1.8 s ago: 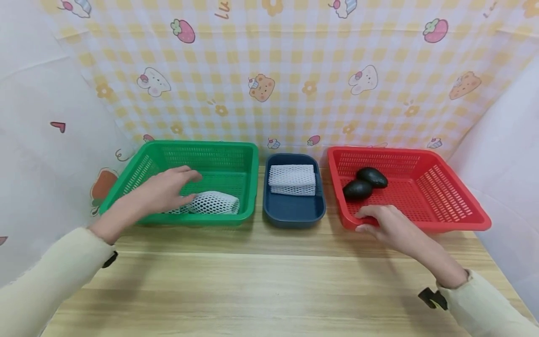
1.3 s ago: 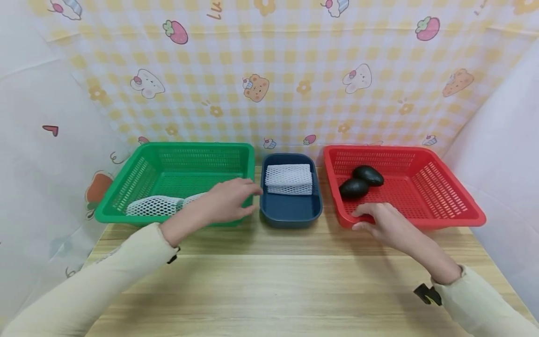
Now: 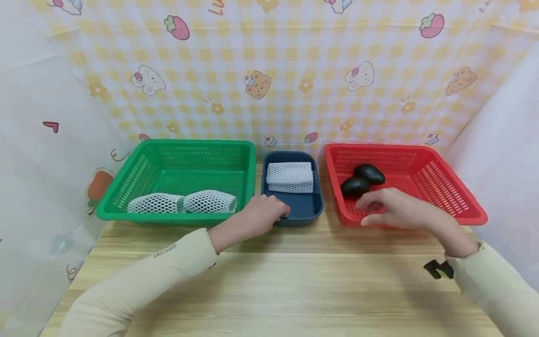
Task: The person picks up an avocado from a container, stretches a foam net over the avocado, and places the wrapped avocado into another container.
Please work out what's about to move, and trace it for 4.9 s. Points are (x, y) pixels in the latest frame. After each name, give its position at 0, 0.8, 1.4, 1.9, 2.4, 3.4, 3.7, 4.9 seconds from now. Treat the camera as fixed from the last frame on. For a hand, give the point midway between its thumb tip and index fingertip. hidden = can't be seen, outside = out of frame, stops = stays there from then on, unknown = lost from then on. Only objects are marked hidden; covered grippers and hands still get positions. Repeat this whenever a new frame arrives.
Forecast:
dark avocado: (355, 186) (355, 186) (353, 189) (353, 189) (354, 180) (335, 189) (325, 204) (307, 254)
right hand: (357, 219) (352, 185) (350, 192) (350, 192) (351, 185) (332, 195) (322, 209) (304, 256)

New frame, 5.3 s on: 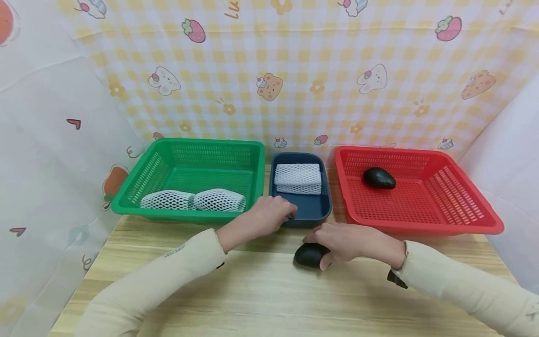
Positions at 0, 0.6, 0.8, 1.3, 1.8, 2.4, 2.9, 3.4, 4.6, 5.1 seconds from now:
white foam net sleeve: (298, 174) (298, 174) (298, 174) (298, 174) (298, 174) (301, 174) (308, 169) (312, 168) (278, 183) (284, 201)
left hand: (289, 220) (313, 197) (316, 191) (314, 177) (308, 174) (304, 177) (308, 171) (311, 165) (274, 181) (281, 193)
right hand: (310, 258) (310, 259) (309, 259) (309, 258) (309, 258) (309, 258) (308, 258) (308, 258) (308, 214) (313, 203)

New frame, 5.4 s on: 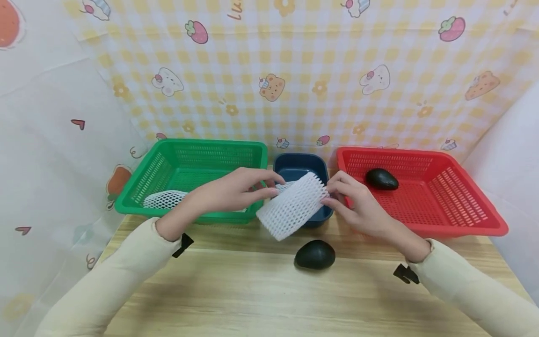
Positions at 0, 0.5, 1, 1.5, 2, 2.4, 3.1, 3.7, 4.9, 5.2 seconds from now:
dark avocado: (315, 255) (315, 255) (315, 255) (315, 255) (315, 255) (315, 255) (323, 241) (338, 207) (320, 205) (317, 205)
white foam net sleeve: (292, 205) (298, 194) (282, 200) (286, 208) (280, 193) (283, 201) (280, 203) (278, 203) (287, 207) (288, 206)
left hand: (277, 191) (266, 190) (250, 174) (256, 188) (248, 184) (251, 187) (250, 191) (247, 191) (257, 196) (260, 196)
right hand: (319, 202) (325, 196) (308, 230) (310, 231) (317, 223) (313, 259) (320, 245) (338, 213) (320, 206) (315, 206)

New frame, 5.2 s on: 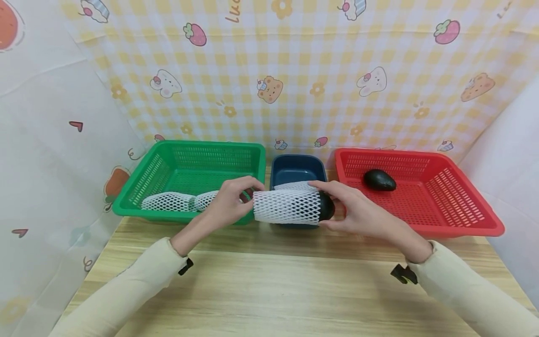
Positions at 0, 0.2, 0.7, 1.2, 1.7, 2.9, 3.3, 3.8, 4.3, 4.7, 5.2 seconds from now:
dark avocado: (315, 206) (313, 206) (311, 208) (307, 207) (302, 206) (296, 202) (294, 202) (290, 205) (286, 202) stops
left hand: (258, 197) (259, 198) (271, 199) (283, 206) stops
right hand: (313, 207) (312, 210) (310, 211) (306, 209) (302, 208) (305, 205) (307, 206) (306, 208) (302, 205) stops

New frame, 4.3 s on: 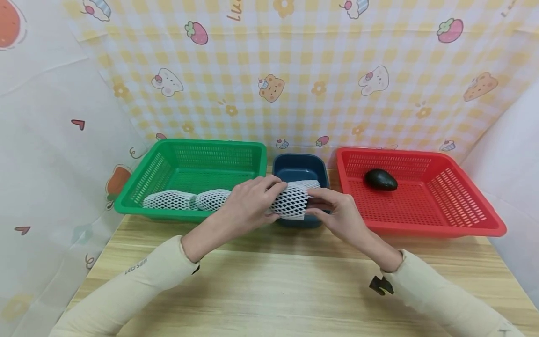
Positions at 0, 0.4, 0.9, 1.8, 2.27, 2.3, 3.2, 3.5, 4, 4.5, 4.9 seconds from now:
dark avocado: (287, 201) (286, 201) (285, 202) (282, 203) (283, 203) (283, 203) (281, 204) (280, 204) (278, 205) (257, 197) (247, 185)
white foam net sleeve: (282, 201) (282, 201) (281, 202) (280, 203) (281, 203) (281, 203) (280, 204) (280, 204) (278, 205) (258, 197) (250, 185)
left hand: (281, 203) (281, 203) (281, 203) (281, 203) (281, 202) (281, 202) (279, 203) (278, 203) (278, 205) (260, 196) (248, 184)
right hand: (303, 204) (302, 203) (301, 203) (297, 204) (297, 205) (297, 205) (292, 201) (292, 202) (292, 204) (310, 209) (335, 208)

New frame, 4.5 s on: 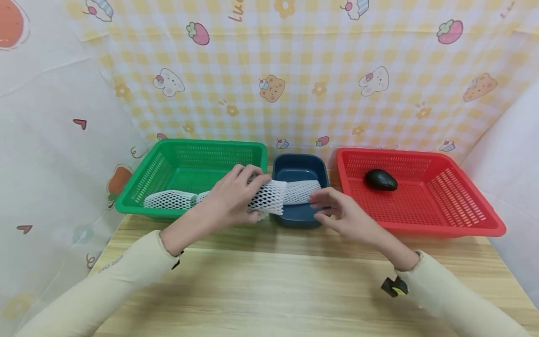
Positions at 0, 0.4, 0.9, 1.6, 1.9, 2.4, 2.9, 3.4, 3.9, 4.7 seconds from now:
dark avocado: (259, 196) (249, 184) (229, 172) (222, 164) (232, 168) (234, 173) (234, 182) stops
white foam net sleeve: (260, 196) (252, 183) (233, 172) (226, 164) (236, 168) (237, 173) (236, 181) stops
left hand: (261, 195) (249, 183) (229, 172) (223, 163) (234, 168) (235, 172) (235, 171) (248, 179) (282, 216) (283, 220)
right hand: (311, 209) (336, 207) (351, 214) (357, 227) stops

